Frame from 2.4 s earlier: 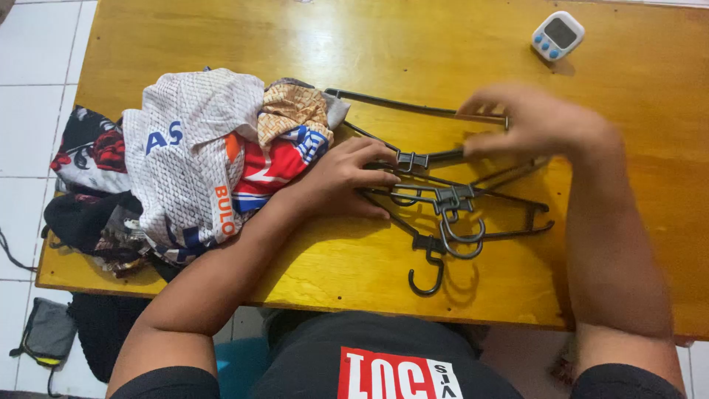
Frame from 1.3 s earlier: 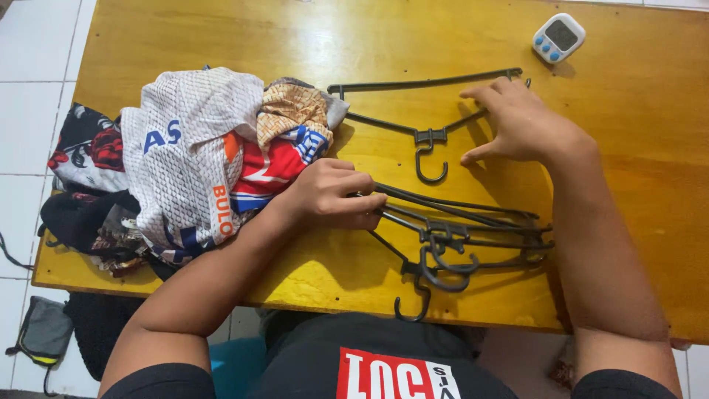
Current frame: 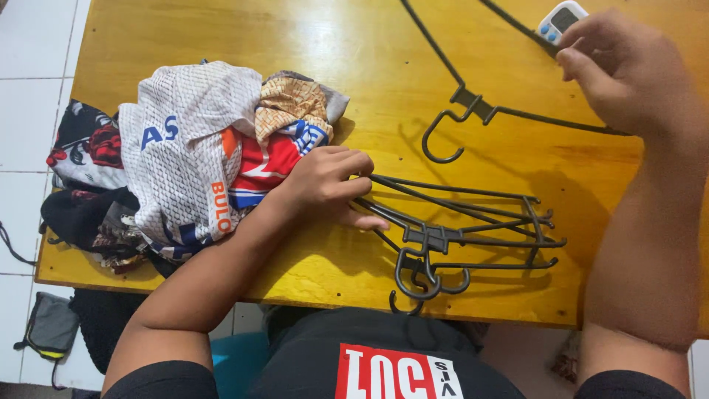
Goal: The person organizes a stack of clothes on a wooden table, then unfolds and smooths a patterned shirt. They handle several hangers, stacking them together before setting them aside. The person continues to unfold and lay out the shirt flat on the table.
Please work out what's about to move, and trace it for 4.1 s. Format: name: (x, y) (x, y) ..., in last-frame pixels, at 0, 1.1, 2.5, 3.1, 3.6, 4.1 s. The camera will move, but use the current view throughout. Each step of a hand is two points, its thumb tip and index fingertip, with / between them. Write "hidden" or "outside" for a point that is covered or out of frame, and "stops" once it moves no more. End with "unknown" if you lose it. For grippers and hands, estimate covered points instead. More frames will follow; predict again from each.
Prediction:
bunch of black plastic hangers: (443, 224) (438, 158) (460, 124) (463, 120) (454, 115) (469, 119)
black plastic hanger: (427, 255) (439, 194) (347, 204) (342, 199) (339, 199) (308, 200)
left hand: (391, 218)/(352, 192) (373, 164)/(352, 155) (339, 117)/(335, 109) (326, 112)/(333, 101) (306, 101)/(322, 95) (326, 111)/(340, 109)
right hand: (570, 61)/(570, 47) (511, 221)/(481, 160) (478, 142)/(506, 139) (489, 135)/(514, 134) (474, 131)/(494, 128) (505, 129)/(514, 123)

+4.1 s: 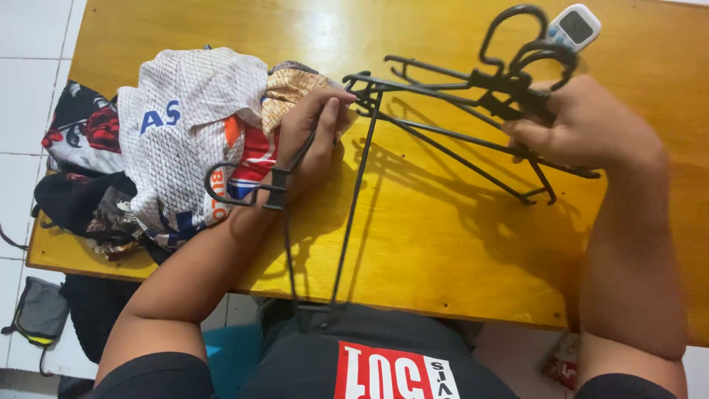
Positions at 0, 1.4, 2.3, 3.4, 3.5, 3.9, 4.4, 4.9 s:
bunch of black plastic hangers: (482, 120) (461, 130) (465, 133) (573, 122) (556, 114) (521, 125) (427, 156) (412, 177)
black plastic hanger: (316, 194) (329, 199) (408, 187) (426, 176) (423, 156) (368, 134) (389, 162) (372, 167)
left hand: (338, 104)/(353, 103) (327, 102)/(337, 99) (386, 134)/(335, 138) (380, 198)/(328, 205) (368, 177)/(325, 201) (370, 189)/(335, 213) (413, 215)/(380, 220) (418, 207)/(373, 97)
right hand: (518, 132)/(528, 126) (499, 88)/(504, 65) (493, 100)/(509, 68) (626, 56)/(626, 31) (613, 60)/(625, 38) (573, 58)/(580, 36) (445, 155)/(446, 94) (395, 188)/(404, 141)

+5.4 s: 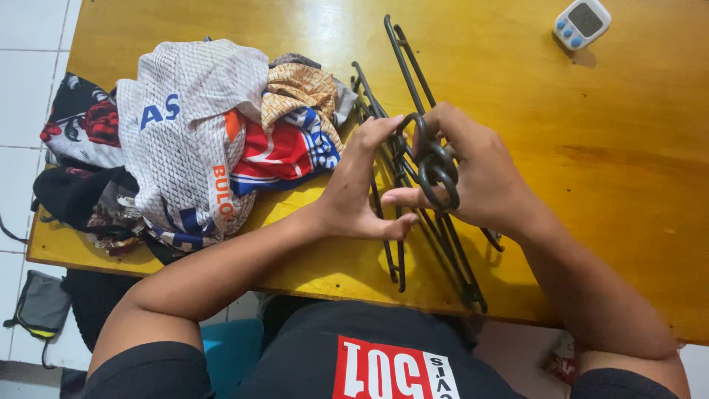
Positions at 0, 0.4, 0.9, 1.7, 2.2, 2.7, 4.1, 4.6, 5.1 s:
bunch of black plastic hangers: (427, 177) (423, 183) (403, 187) (404, 195) (385, 186) (389, 187) (350, 171) (356, 174) (360, 178)
black plastic hanger: hidden hidden hidden hidden (448, 150) (481, 221) stops
black plastic hanger: hidden hidden hidden hidden (409, 150) (403, 167) (422, 117) (377, 173) (372, 178)
left hand: (414, 215)/(401, 122) (423, 210)/(385, 116) (414, 197)/(371, 157) (421, 228)/(387, 180) (393, 181)/(385, 147) (398, 187)/(398, 144) (363, 154)/(366, 114) (381, 158)/(376, 127) (394, 189)/(380, 141)
right hand: (391, 202)/(422, 151) (404, 220)/(410, 168) (431, 199)/(412, 163) (417, 175)/(402, 138) (456, 129)/(438, 106) (426, 153)/(409, 120) (456, 91)/(470, 59) (385, 160)/(382, 128) (418, 224)/(428, 178)

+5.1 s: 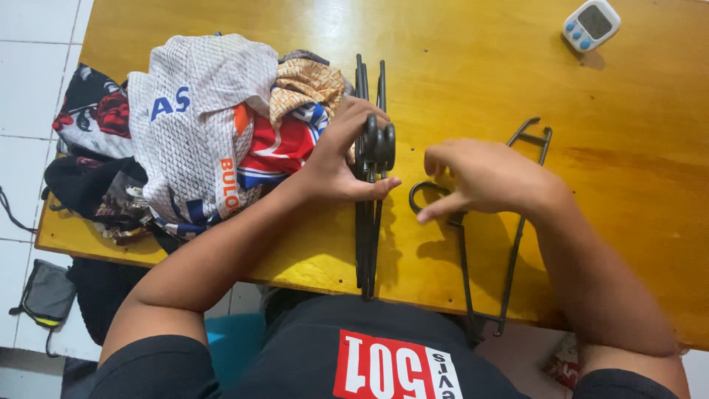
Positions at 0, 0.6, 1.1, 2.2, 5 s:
bunch of black plastic hangers: (369, 172) (373, 166) (382, 167) (434, 126) (437, 130)
black plastic hanger: (490, 219) (488, 223) (411, 169) hidden hidden
pile of mixed clothes: (194, 140) (194, 140) (194, 140) (164, 123) (281, 192)
left hand: (403, 184)/(390, 136) (403, 179)/(401, 127) (409, 173)/(400, 129) (240, 69)/(149, 42) (404, 50)/(386, 46)
right hand: (425, 220)/(436, 175) (441, 206)/(439, 198) (423, 130)/(427, 103) (468, 200)/(467, 180) (451, 195)/(447, 174)

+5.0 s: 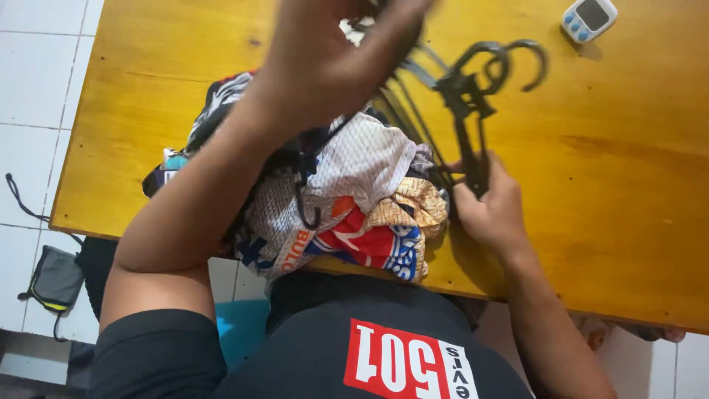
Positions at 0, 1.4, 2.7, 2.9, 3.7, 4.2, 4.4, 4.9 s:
bunch of black plastic hangers: (449, 122) (470, 125) stops
black plastic hanger: (338, 127) (337, 127) (425, 125) (406, 117) (541, 85) (409, 225) (417, 223) (485, 135)
pile of mixed clothes: (310, 177) (296, 176) (286, 170) (297, 174) (256, 156) (260, 164) stops
left hand: (436, 42)/(417, 38) (278, 126)/(275, 111) (151, 165)/(119, 108) (327, 258)/(328, 149) (257, 194)/(257, 129) (268, 229)/(272, 138) (332, 228)/(326, 169) (384, 99)/(363, 91)
right hand: (462, 185)/(459, 165) (424, 171)/(432, 86) (567, 144)/(549, 142) (523, 148)/(507, 141) (605, 184)/(551, 164) (528, 187)/(512, 186) (538, 190)/(521, 189) (552, 212)/(561, 201)

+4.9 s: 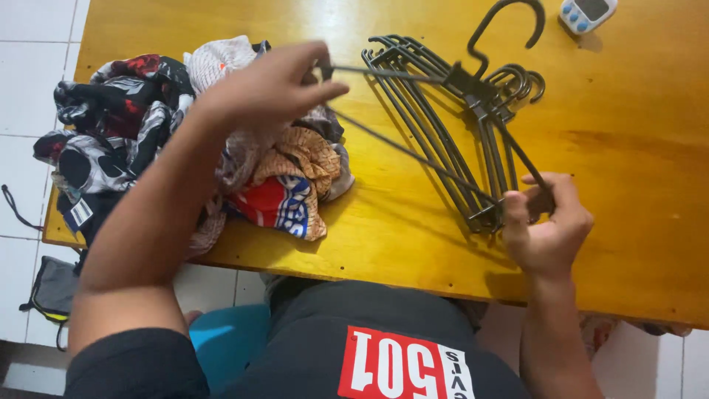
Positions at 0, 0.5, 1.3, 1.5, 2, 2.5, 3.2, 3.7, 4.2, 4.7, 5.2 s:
bunch of black plastic hangers: (452, 127) (462, 140) (425, 138) (426, 133) (437, 124) (435, 123) (439, 128) (436, 131) (439, 142) stops
black plastic hanger: (443, 120) (464, 136) hidden hidden hidden hidden hidden hidden hidden hidden hidden
left hand: (342, 90)/(324, 83) (399, 141)/(451, 38) (357, 160)/(358, 109) (354, 170)/(352, 112) (368, 159)/(370, 96) (376, 153)/(366, 102) (369, 115)/(385, 95) (371, 107)/(387, 87) (369, 122)/(390, 100) (378, 175)/(390, 119) (377, 172)/(376, 128)
right hand: (512, 193)/(524, 183) (467, 210)/(522, 182) (464, 198)/(481, 144) (475, 193)/(487, 132) (482, 172)/(502, 103) (488, 134)/(512, 108) (509, 143)/(511, 119) (489, 120)/(502, 128) (501, 158)/(512, 148) (464, 162)/(503, 115) (465, 194)/(489, 129)

